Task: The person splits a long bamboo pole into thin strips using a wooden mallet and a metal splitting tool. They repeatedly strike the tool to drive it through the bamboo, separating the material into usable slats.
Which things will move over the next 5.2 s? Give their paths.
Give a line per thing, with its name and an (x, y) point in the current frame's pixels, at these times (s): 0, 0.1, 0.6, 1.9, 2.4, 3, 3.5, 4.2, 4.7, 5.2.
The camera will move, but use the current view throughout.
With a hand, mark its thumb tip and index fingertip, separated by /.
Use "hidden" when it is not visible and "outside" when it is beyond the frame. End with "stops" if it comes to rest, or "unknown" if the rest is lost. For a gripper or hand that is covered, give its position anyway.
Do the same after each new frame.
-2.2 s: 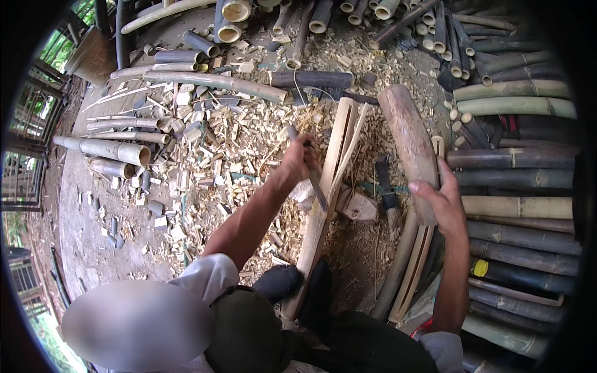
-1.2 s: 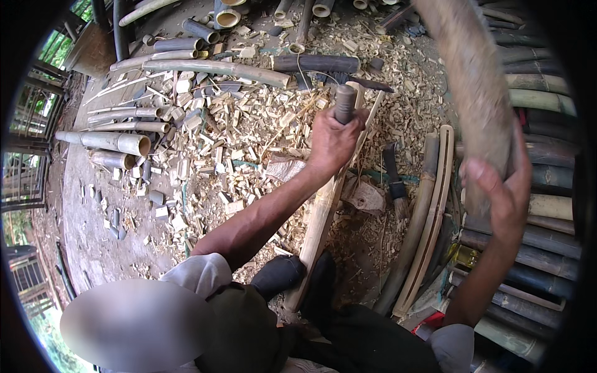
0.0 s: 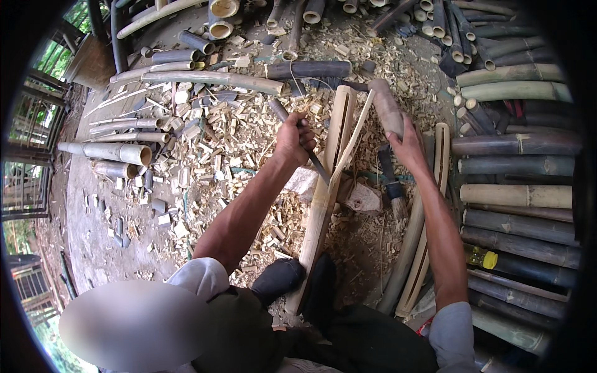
wooden log mallet: (389, 114) (378, 115) (380, 122) stops
metal chisel: (300, 141) (296, 141) (295, 122) (282, 163) (282, 163) (282, 163) (282, 163) (282, 163) (289, 161) (281, 154)
slotted pale bamboo pole: (322, 198) (322, 198) (322, 198) (319, 198) (318, 203) (314, 221) (315, 219) (323, 183) stops
long thin bamboo strip: (354, 137) (354, 137) (354, 142) (351, 155) (353, 144) (363, 213) (372, 225) (363, 179) (361, 123) (361, 123)
left hand: (303, 114)/(298, 124) (297, 114)/(294, 123) (307, 126)/(299, 136) (335, 198)/(332, 189) (336, 183)/(324, 181) (336, 225)/(329, 219) (341, 243)/(340, 232) (308, 192)/(307, 185) (274, 165)/(271, 160) (274, 165)/(264, 148)
right hand: (385, 132)/(400, 115) (379, 128)/(376, 117) (356, 136)/(347, 153) (352, 157)/(350, 180) (349, 140)/(346, 158) (360, 201)/(351, 217) (374, 220)/(360, 237) (367, 158)/(358, 171) (371, 149)/(373, 154) (381, 151)/(398, 138)

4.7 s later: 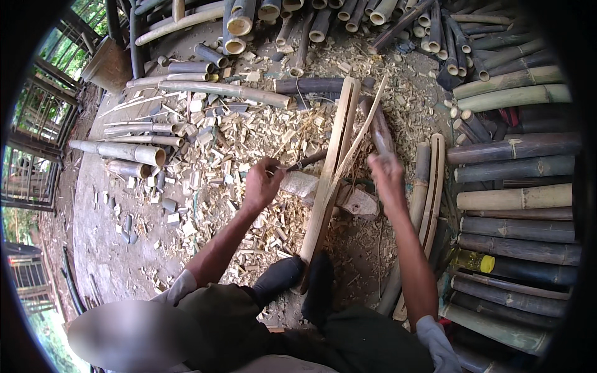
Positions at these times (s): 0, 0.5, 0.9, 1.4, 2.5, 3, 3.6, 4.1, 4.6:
wooden log mallet: (381, 131) (381, 133) (406, 145) (446, 173) (461, 128) (394, 126) (392, 130) (432, 164) (421, 162)
metal chisel: (297, 166) (290, 160) (309, 144) (301, 131) (386, 143) (369, 144) (313, 145) (358, 211) (314, 152)
left hand: (283, 170)/(280, 166) (283, 171)/(274, 155) (307, 143)/(302, 141) (310, 107)/(314, 101) (403, 157)/(395, 156) (395, 156)/(389, 157) (333, 126)/(317, 135) (376, 214)/(363, 210) (350, 187)/(347, 184)
right hand: (372, 157)/(373, 162) (384, 162)/(399, 149) (420, 159)/(407, 159) (451, 195)/(436, 185) (448, 174)/(466, 147) (417, 174)/(439, 132) (409, 180)/(421, 145) (428, 202)/(438, 176) (421, 207)/(430, 185)

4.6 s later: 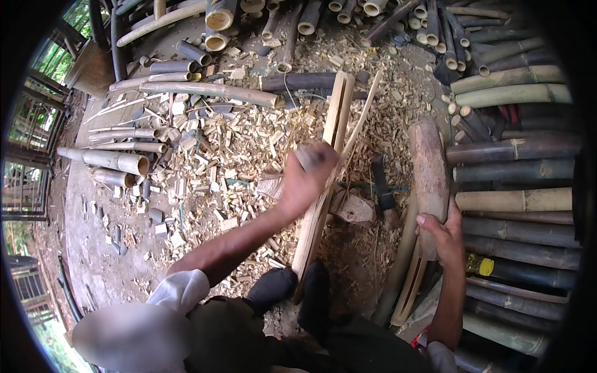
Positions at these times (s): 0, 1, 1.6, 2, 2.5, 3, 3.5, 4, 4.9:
wooden log mallet: (431, 182) (364, 270) stops
metal chisel: (308, 162) (251, 178) (242, 190) stops
slotted pale bamboo pole: (321, 191) (321, 191) (321, 194) (324, 191) (330, 191) (317, 222) (313, 230) (313, 236) (313, 230)
long thin bamboo strip: (360, 124) (360, 124) (377, 165) (376, 165) (381, 213) (363, 211) (345, 256) (354, 232) (340, 239)
left hand: (347, 198)/(344, 195) (260, 167)/(249, 155) (330, 193)/(327, 183) (343, 210)/(335, 201) (340, 234)/(342, 221) (332, 243)/(323, 238) (334, 276)/(341, 259) (329, 231)/(332, 197) (311, 283)/(305, 280)
right hand: (423, 218)/(432, 193) (369, 253)/(380, 233) (376, 160)/(367, 177) (370, 160)/(364, 177) (374, 207)/(371, 227) (362, 200)/(350, 215) (344, 247)/(339, 269) (352, 221)/(350, 246) (347, 226)/(342, 252)

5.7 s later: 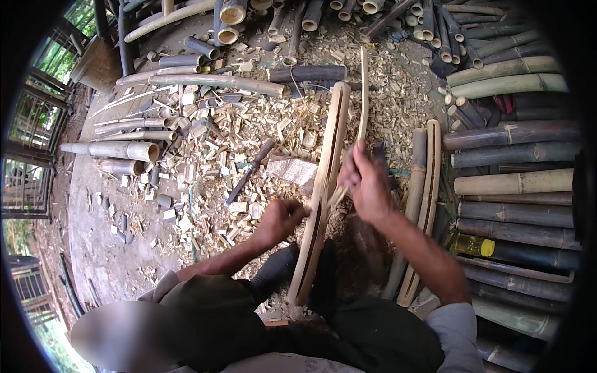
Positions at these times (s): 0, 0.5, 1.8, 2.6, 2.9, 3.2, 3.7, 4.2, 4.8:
slotted pale bamboo pole: (320, 194) (327, 172) (326, 173) (321, 184) stops
long thin bamboo strip: (360, 145) (363, 126) (321, 222) (320, 233) (342, 233) (343, 222) (358, 218) (374, 204) (366, 208)
left hand: (308, 214)/(304, 219) (321, 235)/(309, 227) (323, 229)/(310, 238) (323, 239)/(315, 253) (343, 255)/(327, 253) (370, 261)/(360, 254) (395, 271)/(364, 262) (353, 172)/(345, 159) (335, 226)/(335, 232)
right hand: (362, 141)/(356, 169) (364, 127)/(352, 148) (305, 257)/(304, 265) (318, 260)/(312, 275) (351, 250)/(350, 273) (357, 268)/(359, 268) (373, 283)/(386, 289) (401, 261)/(399, 287) (393, 263)/(395, 293)

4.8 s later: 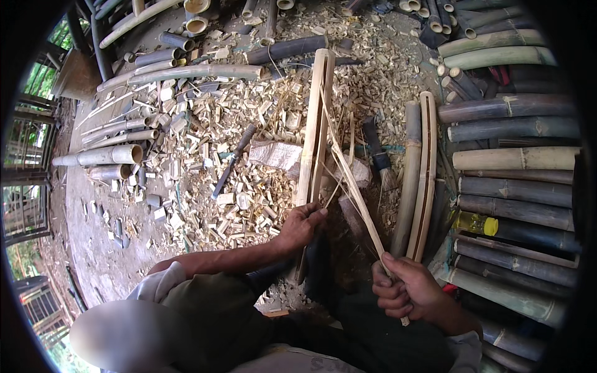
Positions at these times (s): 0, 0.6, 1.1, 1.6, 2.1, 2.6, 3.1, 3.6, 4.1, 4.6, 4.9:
long thin bamboo strip: (354, 191) (355, 174) (367, 170) (385, 157) (408, 167) (550, 229) hidden (132, 43) (90, 113) stops
fine bamboo sliver: hidden hidden hidden hidden hidden hidden hidden hidden (333, 128) (342, 111) (345, 121)
left hand: (326, 211)/(327, 217) (327, 198)/(322, 212) (334, 127)/(344, 105) (355, 124)/(355, 110) (386, 140)/(389, 123) (554, 153)/(539, 122) unknown
right hand: (388, 251)/(391, 283) (389, 248)/(392, 282) (404, 246)/(391, 269) (431, 245)/(422, 266) (459, 310)/(449, 322) (504, 365)/(486, 367) (539, 252)/(520, 261) (295, 113)/(302, 79) (340, 163)/(342, 158) (341, 109)/(333, 113) (343, 122)/(336, 128)

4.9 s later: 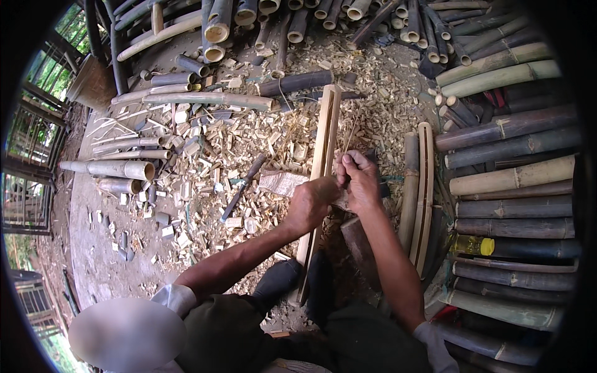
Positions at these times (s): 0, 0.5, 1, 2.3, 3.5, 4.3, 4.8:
wooden log mallet: (361, 252) (361, 252) (361, 252) (393, 206) (355, 131) (377, 102) (341, 132)
metal chisel: (243, 187) (243, 187) (243, 187) (279, 157) (302, 155) (338, 158) hidden
fine bamboo sliver: (345, 154) (360, 149) hidden hidden hidden hidden hidden
left hand: (335, 192)/(332, 191) (349, 203)/(345, 202) (195, 103)/(181, 89) (293, 134)/(300, 137) (317, 166)/(329, 164) (351, 175)/(360, 164) (354, 170)/(362, 150)
right hand: (344, 155)/(337, 160) (360, 146)/(351, 151) (380, 186)/(374, 187) (386, 247)/(411, 192) (373, 199)/(396, 103) (381, 177)/(402, 77) (370, 177)/(381, 98)

